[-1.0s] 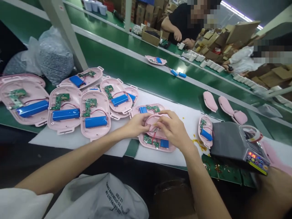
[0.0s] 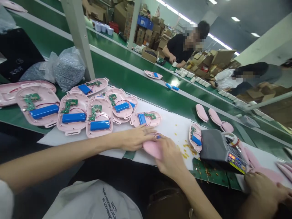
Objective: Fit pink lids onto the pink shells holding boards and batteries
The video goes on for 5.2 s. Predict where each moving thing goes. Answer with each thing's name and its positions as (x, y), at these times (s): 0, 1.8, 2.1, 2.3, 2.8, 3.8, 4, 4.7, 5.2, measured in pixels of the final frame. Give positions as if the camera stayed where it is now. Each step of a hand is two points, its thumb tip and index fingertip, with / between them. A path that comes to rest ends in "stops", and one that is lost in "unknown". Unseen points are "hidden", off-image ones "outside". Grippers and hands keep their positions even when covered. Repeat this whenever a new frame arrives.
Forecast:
pink lid with wires: (153, 148) (188, 107) stops
pink shell with board and battery: (154, 150) (187, 109) stops
pink lid with wires: hidden hidden outside (198, 175) (161, 146) (154, 130) (155, 128) (174, 129) (152, 127)
pink shell with board and battery: (146, 119) (146, 119) (151, 133) (151, 137) (153, 142) stops
right hand: (155, 149)/(154, 137) outside outside (177, 144)/(169, 130) (168, 135)/(166, 134) (154, 125)/(154, 125) (160, 128)/(158, 125) (233, 171)/(228, 174) (153, 124)/(152, 128)

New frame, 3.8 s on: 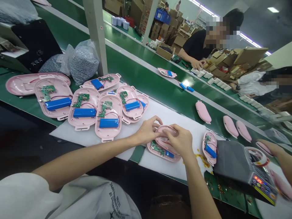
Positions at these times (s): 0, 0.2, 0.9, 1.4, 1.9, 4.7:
pink lid with wires: (167, 137) (159, 134) (161, 131) (164, 134) (167, 134) (215, 114)
pink shell with board and battery: (210, 148) (210, 148) (210, 148) (210, 148) (210, 148) (166, 154)
left hand: (164, 135)/(161, 125) (167, 133)/(164, 129) (169, 136)/(163, 125) (160, 132)/(164, 128) (160, 133)/(162, 129) (168, 150)/(163, 150)
right hand: (165, 129)/(165, 129) (172, 134)/(170, 129) (257, 196)/(248, 198) (164, 129)/(162, 132) (169, 127)/(170, 127) unknown

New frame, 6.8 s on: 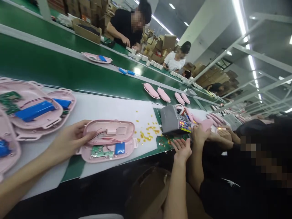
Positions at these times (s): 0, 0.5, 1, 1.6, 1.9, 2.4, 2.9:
pink lid with wires: (109, 131) (114, 131) (113, 131) (114, 132) (113, 132) (95, 134) (95, 133)
left hand: (98, 132)/(100, 127) (102, 131)/(101, 127) (102, 131)/(99, 127) (105, 131)/(98, 128) (101, 130)/(98, 128) (95, 135)/(99, 131) (90, 137)/(98, 131)
right hand: (184, 133)/(178, 138) (180, 131)/(177, 134) (179, 134)/(179, 138) (181, 135)/(178, 137) (181, 133)/(185, 138) (99, 129)/(96, 124) (96, 128)/(98, 121)

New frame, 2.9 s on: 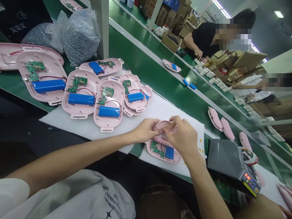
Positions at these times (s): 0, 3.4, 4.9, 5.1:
pink lid with wires: (165, 131) (206, 110) stops
pink lid with wires: hidden outside (170, 127) (171, 126)
pink shell with board and battery: (134, 93) (171, 140) (165, 138) (165, 138)
left hand: (163, 132)/(167, 130) (165, 153)/(168, 148) (164, 127)/(168, 117) (172, 125)/(168, 122)
right hand: (167, 127)/(171, 122) (206, 192)/(208, 182) (173, 124)/(175, 125) (171, 121)/(174, 125)

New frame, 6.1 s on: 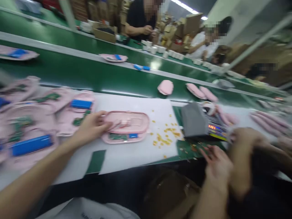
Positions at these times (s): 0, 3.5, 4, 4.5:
pink lid with wires: (126, 122) (142, 82) stops
pink lid with wires: hidden (179, 187) (145, 129) (148, 135)
pink shell with board and battery: (30, 134) (117, 166) (111, 154) (113, 151)
left hand: (116, 124)/(112, 121) (104, 188)/(112, 163) (118, 167)/(113, 160) (132, 187)/(132, 155)
right hand: (210, 142)/(212, 147) (181, 178)/(177, 166) (142, 117)/(142, 117) (143, 122)/(141, 120)

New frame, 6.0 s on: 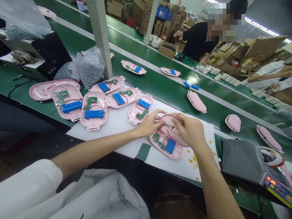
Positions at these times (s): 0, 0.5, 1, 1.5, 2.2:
pink lid with wires: (173, 128) (175, 131) (174, 130) (168, 126) (166, 125)
left hand: (168, 123)/(166, 116) (171, 126)/(165, 126) (170, 125)/(165, 126) (165, 124)/(166, 124) (161, 124)/(163, 124)
right hand: (174, 120)/(171, 116) (205, 140)/(205, 138) (269, 190)/(259, 190) (177, 125)/(176, 128) (164, 121)/(166, 124)

